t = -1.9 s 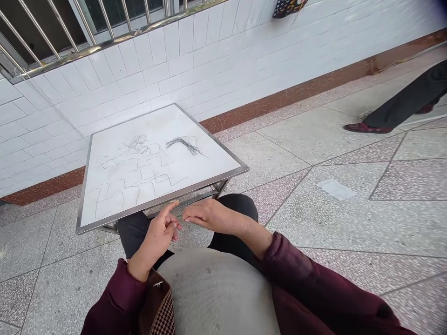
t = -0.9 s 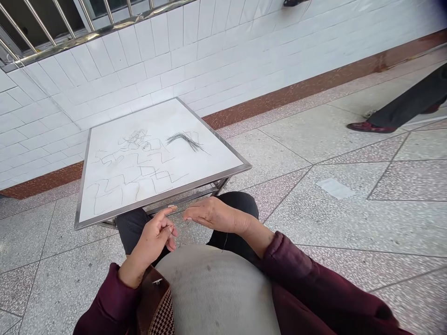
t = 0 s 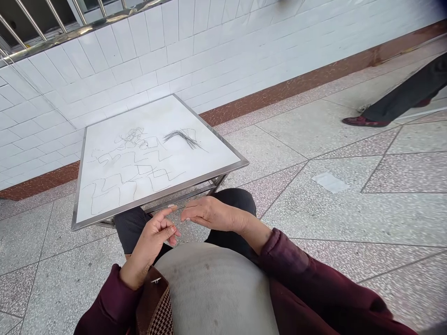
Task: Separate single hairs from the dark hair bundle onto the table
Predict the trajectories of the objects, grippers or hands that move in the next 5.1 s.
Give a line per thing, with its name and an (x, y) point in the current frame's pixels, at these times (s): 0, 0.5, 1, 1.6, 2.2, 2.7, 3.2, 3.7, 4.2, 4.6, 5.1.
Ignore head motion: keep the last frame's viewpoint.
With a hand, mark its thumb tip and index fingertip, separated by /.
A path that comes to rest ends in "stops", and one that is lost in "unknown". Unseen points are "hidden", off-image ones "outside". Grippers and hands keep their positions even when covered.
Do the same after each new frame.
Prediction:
thin single hair strand: (180, 221) (179, 225) (181, 216) (180, 213) (174, 219) (175, 218) (178, 213) (178, 202) (178, 207) (180, 207) (180, 203)
left hand: (177, 225)/(176, 208) (176, 235)/(179, 215) (164, 220)/(164, 202) (170, 223)/(170, 206) (170, 220)/(167, 203) (172, 220)/(170, 206) (168, 219)/(166, 204) (148, 203)/(146, 192) (169, 206)/(168, 194) (182, 205)/(176, 189) (181, 203)/(174, 187)
right hand: (186, 216)/(182, 222) (187, 222)/(184, 230) (189, 214)/(188, 221) (188, 209)/(187, 216) (179, 217)/(176, 220) (182, 216)/(178, 220) (190, 211)/(186, 216) (192, 197)/(191, 204) (186, 204)/(184, 208) (184, 205)/(184, 209) (183, 201)/(180, 207)

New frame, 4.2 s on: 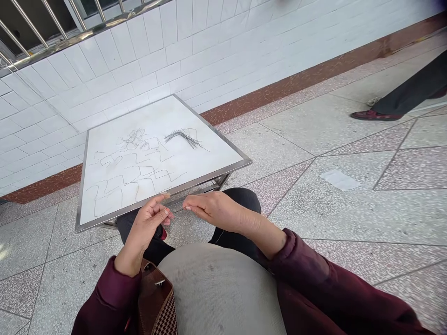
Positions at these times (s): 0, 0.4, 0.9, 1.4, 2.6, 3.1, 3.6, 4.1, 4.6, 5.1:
thin single hair strand: (180, 208) (182, 208) (182, 205) (180, 204) (174, 204) (176, 204) (176, 205) (170, 207) (170, 206) (173, 205)
left hand: (171, 208)/(170, 196) (183, 207)/(178, 190) (182, 205)/(175, 188) (180, 203)/(173, 191) (169, 199)/(163, 190) (172, 198)/(165, 189) (173, 200)/(169, 192) (161, 197)/(159, 191) (163, 200)/(161, 192) (164, 202)/(160, 191)
right hand: (188, 205)/(186, 209) (186, 206)/(186, 211) (185, 202)/(182, 208) (183, 199)/(179, 199) (178, 203)/(178, 208) (177, 203)/(178, 212) (177, 204)/(178, 212) (177, 207)/(173, 216) (178, 206)/(174, 211) (181, 200)/(180, 205)

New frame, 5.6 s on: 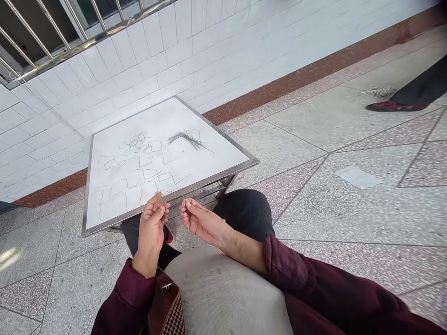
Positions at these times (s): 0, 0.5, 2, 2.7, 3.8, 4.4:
thin single hair strand: (176, 206) (177, 206) (185, 213) stops
left hand: (165, 205)/(161, 194) (167, 206)/(162, 194) (177, 215)/(171, 201) (181, 214)/(175, 201) (180, 214)/(178, 208) (184, 219)/(181, 211)
right hand: (186, 202)/(186, 206) (187, 200)/(187, 203) (194, 214)/(185, 191) (197, 207)/(190, 192) (193, 203)/(190, 193) (194, 206)/(188, 191)

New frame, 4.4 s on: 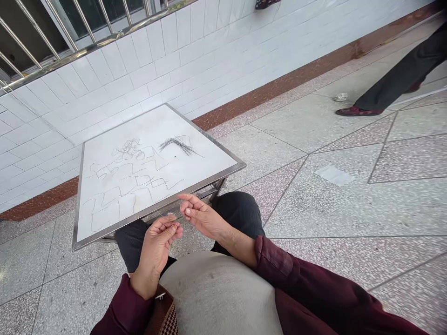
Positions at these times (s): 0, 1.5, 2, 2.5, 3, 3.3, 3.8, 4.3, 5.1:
thin single hair strand: (181, 219) (192, 227) (182, 219) (172, 217) (173, 218) (173, 212) (173, 219) (170, 223) (166, 228)
left hand: (177, 225)/(174, 218) (188, 230)/(180, 212) (179, 224)/(174, 212) (159, 217)/(161, 210) (161, 218)/(163, 208) (157, 216)/(162, 209) (162, 221)/(161, 210) (158, 220)/(156, 208) (154, 218)/(152, 210)
right hand: (186, 211)/(180, 197) (197, 218)/(186, 205) (187, 207)/(183, 204) (182, 215)/(176, 213) (179, 218)/(176, 219) (184, 211)/(181, 211) (183, 216)/(180, 215) (179, 223)/(179, 223) (174, 227)/(175, 226)

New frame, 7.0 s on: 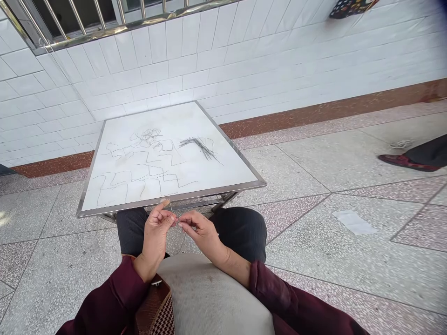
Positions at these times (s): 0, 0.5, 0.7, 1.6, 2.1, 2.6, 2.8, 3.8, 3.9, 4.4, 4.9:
thin single hair strand: (176, 221) (178, 228) (178, 229) (180, 221) (180, 222) (180, 219) (178, 221) (171, 218) (171, 217) (171, 212) (170, 213)
left hand: (174, 214)/(168, 201) (179, 224)/(174, 208) (179, 224)/(176, 209) (178, 218)/(175, 208) (177, 216)/(178, 208) (176, 215)/(179, 208) (175, 216)/(179, 211) (171, 207)/(173, 202) (170, 207)/(172, 201) (170, 203)/(169, 198) (170, 204)/(168, 199)
right hand: (180, 222)/(179, 222) (181, 229)/(178, 233) (182, 232)/(179, 234) (185, 221)/(181, 221) (186, 221)/(181, 222) (188, 220)/(182, 220) (185, 222)/(179, 223) (173, 221)/(173, 219) (173, 218)/(172, 218) stops

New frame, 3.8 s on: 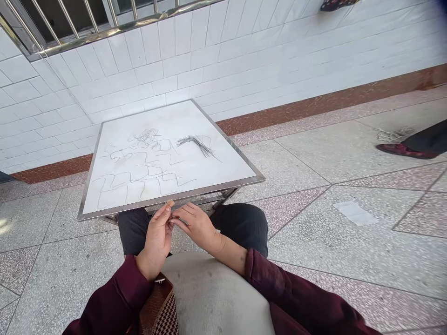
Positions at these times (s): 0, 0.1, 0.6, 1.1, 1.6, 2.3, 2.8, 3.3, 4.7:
left hand: (170, 207)/(172, 202) (169, 206)/(171, 200) (169, 203)/(169, 198) (169, 203)/(167, 198) (165, 203)/(165, 198) (168, 206)/(167, 200) (170, 211)/(171, 204) (173, 218)/(176, 210) (171, 220)/(174, 210)
right hand: (173, 220)/(172, 219) (172, 218)/(172, 217) (173, 213)/(171, 218) (173, 215)/(170, 219) (172, 217)/(167, 220) (175, 216)/(173, 217) (175, 220)/(171, 220) (180, 223)/(175, 224) (191, 221)/(182, 223)

